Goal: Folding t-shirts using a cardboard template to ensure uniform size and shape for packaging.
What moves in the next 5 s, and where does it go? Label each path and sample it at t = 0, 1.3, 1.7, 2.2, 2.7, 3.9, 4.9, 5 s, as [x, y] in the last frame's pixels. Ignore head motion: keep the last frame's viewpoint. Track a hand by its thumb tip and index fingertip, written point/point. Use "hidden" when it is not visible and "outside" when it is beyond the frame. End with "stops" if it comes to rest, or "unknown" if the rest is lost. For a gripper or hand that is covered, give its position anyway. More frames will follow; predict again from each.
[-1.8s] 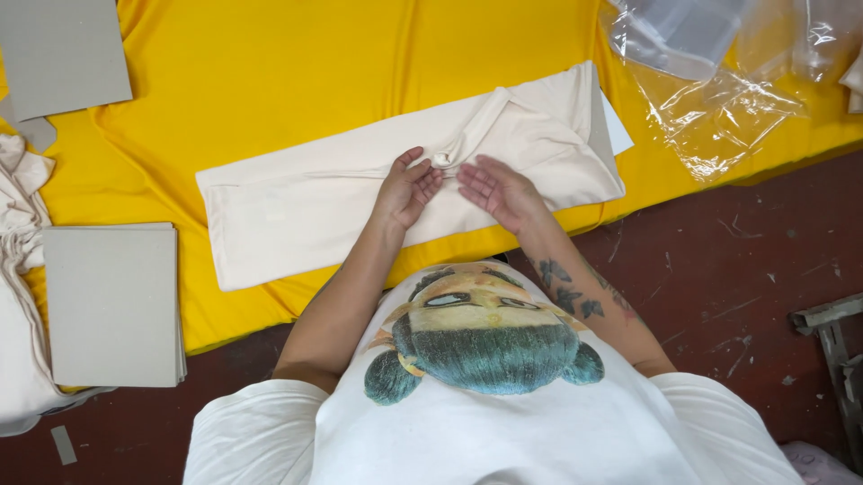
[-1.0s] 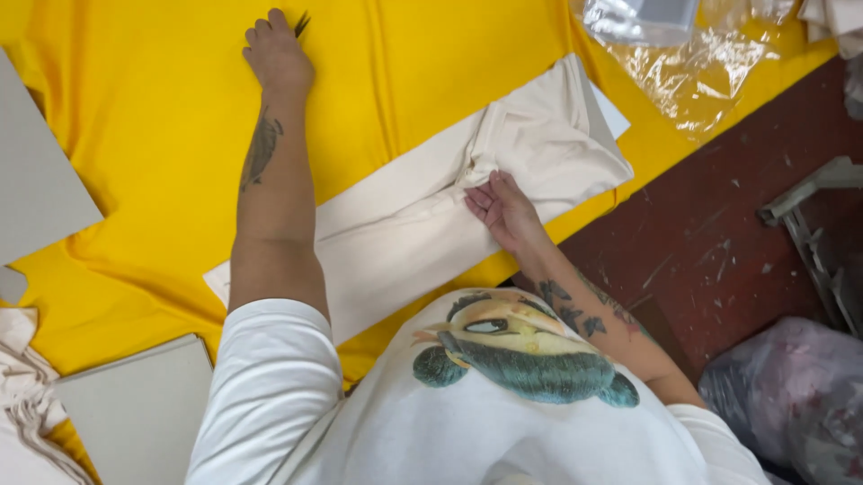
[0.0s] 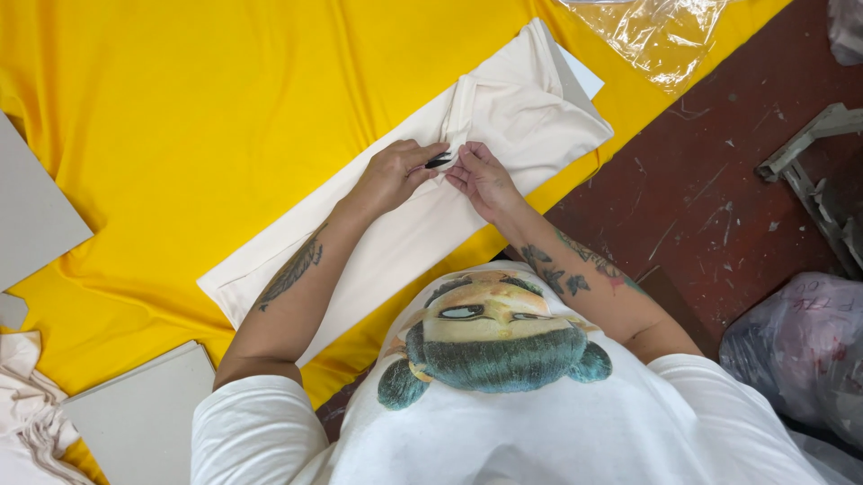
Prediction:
cream t-shirt: [411, 195] [417, 191] [427, 192] [453, 180] [453, 191] [445, 196] [434, 204] [435, 205]
pink thread snips: [429, 162] [219, 81] stops
left hand: [434, 172]/[445, 147] [411, 141]/[399, 110] [405, 124]/[404, 120] [461, 52]/[457, 55] [514, 189]/[498, 177] [451, 198]/[454, 190] [416, 236]/[418, 220] [388, 248]/[388, 228]
right hand: [462, 146]/[463, 150] [501, 134]/[504, 111] [542, 103]/[556, 98] [545, 87]/[554, 90] [544, 84]/[557, 85] stops

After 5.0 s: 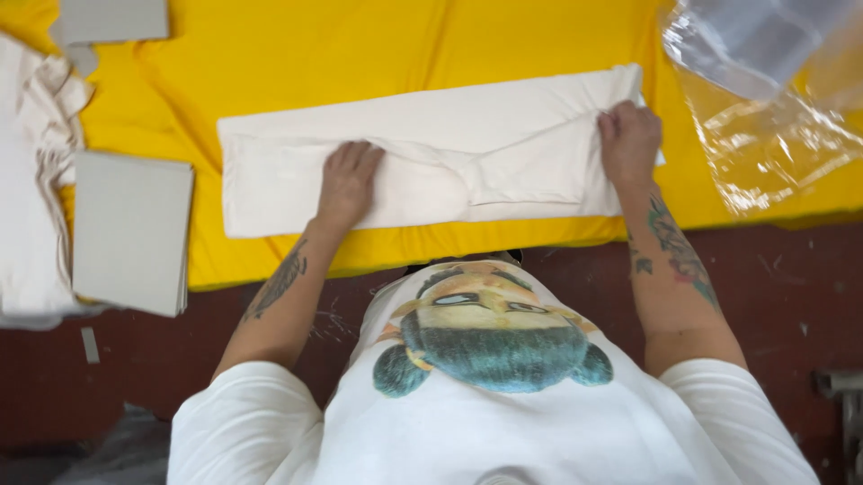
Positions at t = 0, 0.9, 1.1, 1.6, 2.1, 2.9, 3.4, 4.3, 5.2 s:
cream t-shirt: [431, 159] [397, 149] [398, 146] [582, 110] [638, 125] [620, 144] [618, 134] [568, 139] [450, 127]
left hand: [368, 168]/[378, 152] [253, 159]/[223, 147] [247, 162]/[245, 160] [663, 72]/[681, 78] [707, 152]/[715, 117] [518, 180]/[524, 153] [508, 211]/[511, 205] [456, 142]/[505, 160] [345, 169]/[318, 151]
right hand: [600, 113]/[615, 121] [416, 136]/[431, 123] [435, 214]/[454, 180] [471, 236]/[472, 216] [578, 224]/[572, 214] [713, 176]/[736, 168] [666, 150]/[693, 131] [738, 140]/[686, 119] [574, 146]/[586, 150]

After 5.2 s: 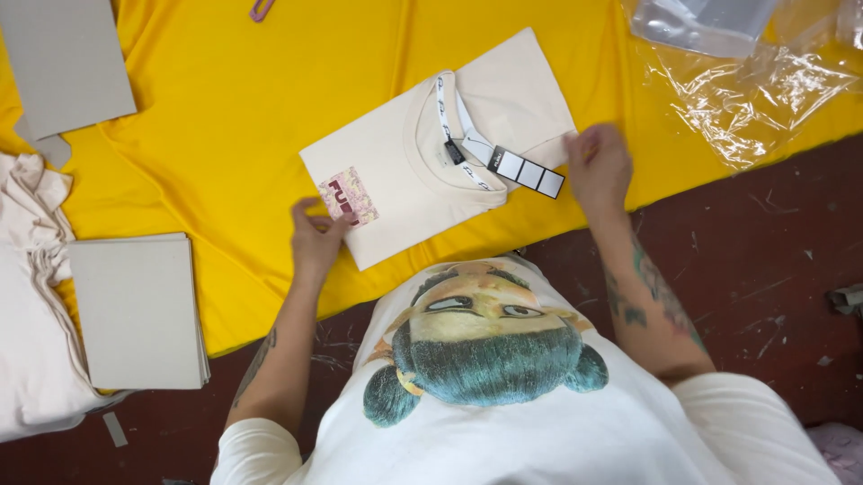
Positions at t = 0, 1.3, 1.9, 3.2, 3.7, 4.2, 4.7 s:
cream t-shirt: [438, 151] [450, 146] [448, 145] [460, 153] [449, 151] stops
left hand: [345, 215]/[315, 203] [502, 174]/[500, 180] [489, 133]/[496, 128] [388, 185]/[393, 165] [442, 179]/[460, 144] [435, 191]/[447, 165] [443, 182]/[458, 178]
right hand: [564, 145]/[576, 147] [503, 201]/[509, 185] [495, 188]/[508, 166] [499, 185]/[495, 179] stops

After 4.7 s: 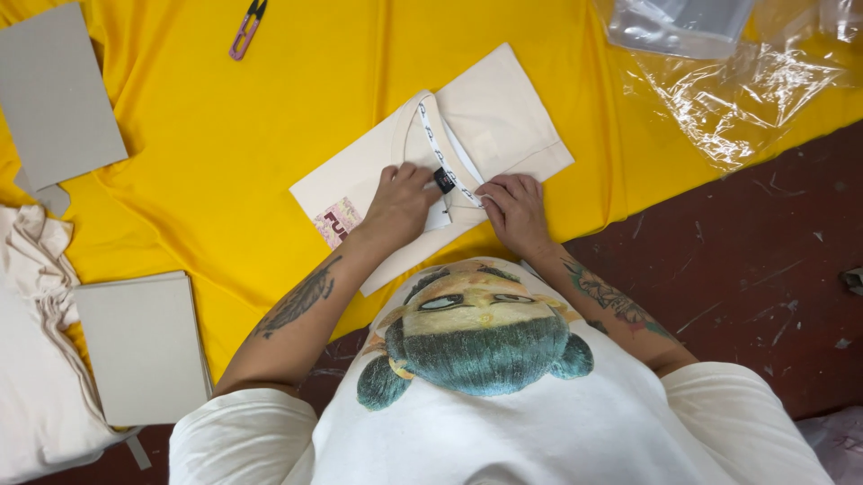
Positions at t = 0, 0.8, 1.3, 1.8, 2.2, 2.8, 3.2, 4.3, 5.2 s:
left hand: [425, 199]/[440, 194] [516, 129]/[516, 127] [498, 135]/[496, 127] [500, 144]/[499, 134] [507, 141]/[512, 135] [501, 132]/[485, 100] [442, 136]/[444, 121] [461, 113]/[468, 92] [450, 67]/[463, 63]
right hand: [484, 198]/[480, 192] [518, 157]/[522, 152] [531, 134]/[528, 112] [533, 140]/[550, 114] [527, 140]/[533, 117] [526, 141]/[528, 135] [520, 153]/[516, 152] [496, 172]/[494, 153] [541, 164]/[540, 148]

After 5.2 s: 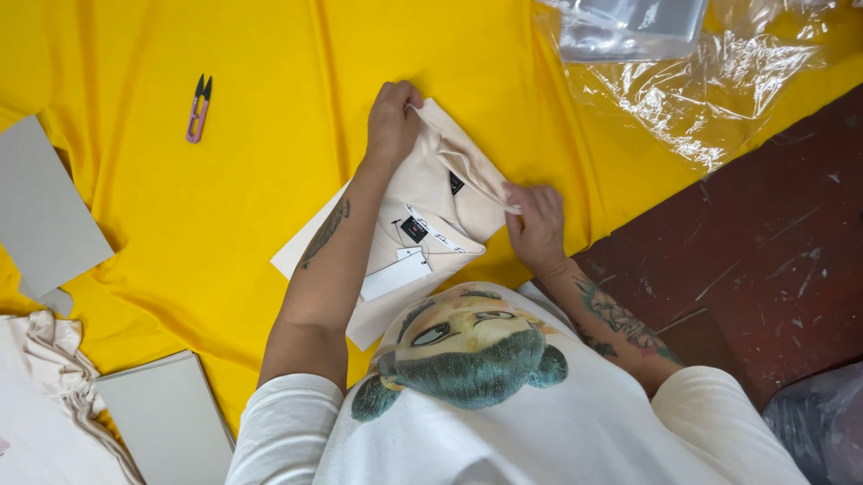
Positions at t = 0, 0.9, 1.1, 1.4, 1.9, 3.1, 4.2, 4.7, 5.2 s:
cream t-shirt: [402, 218] [390, 221] [389, 219] [386, 222] [382, 219] [395, 207] [366, 252] [361, 253] [352, 251]
left hand: [405, 110]/[417, 104] [394, 189]/[380, 166] [396, 190]/[380, 167] [356, 170]/[346, 151] [373, 183]/[369, 172] [505, 210]/[509, 185] [404, 246]/[399, 239] [371, 203]/[350, 185] [388, 195]/[388, 174]
right hand: [509, 202]/[506, 187] [472, 207]/[473, 186] [457, 203]/[455, 182] [459, 191]/[455, 164] [438, 154]/[437, 152] [523, 99]/[540, 84] [411, 209]/[399, 197] [409, 231]/[387, 219] [385, 227]/[370, 206]

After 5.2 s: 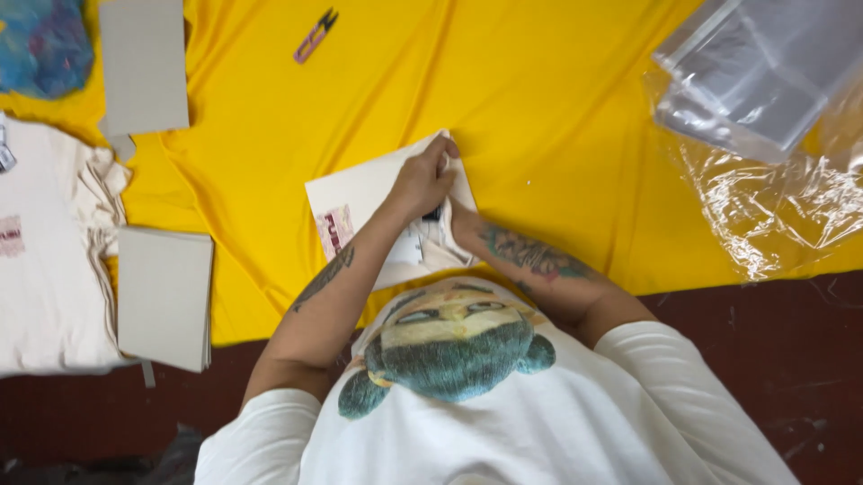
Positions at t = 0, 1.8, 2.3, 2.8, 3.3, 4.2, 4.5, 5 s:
cream t-shirt: [391, 209] [476, 141] [475, 151] [495, 150] [512, 147] [515, 146] [499, 148] [499, 148]
left hand: [446, 173]/[454, 154] [402, 221]/[408, 217] [420, 226]/[434, 220] [456, 234]/[472, 224] [484, 232]/[498, 218] [477, 213]/[496, 191] [444, 187]/[458, 163] [419, 162]/[426, 140]
right hand: [430, 201]/[424, 177] [373, 95]/[368, 58] [429, 244]/[431, 229] [450, 245]/[461, 239] [459, 252]/[478, 241] [462, 243]/[462, 242] [450, 238]/[455, 238] [429, 243]/[433, 233]

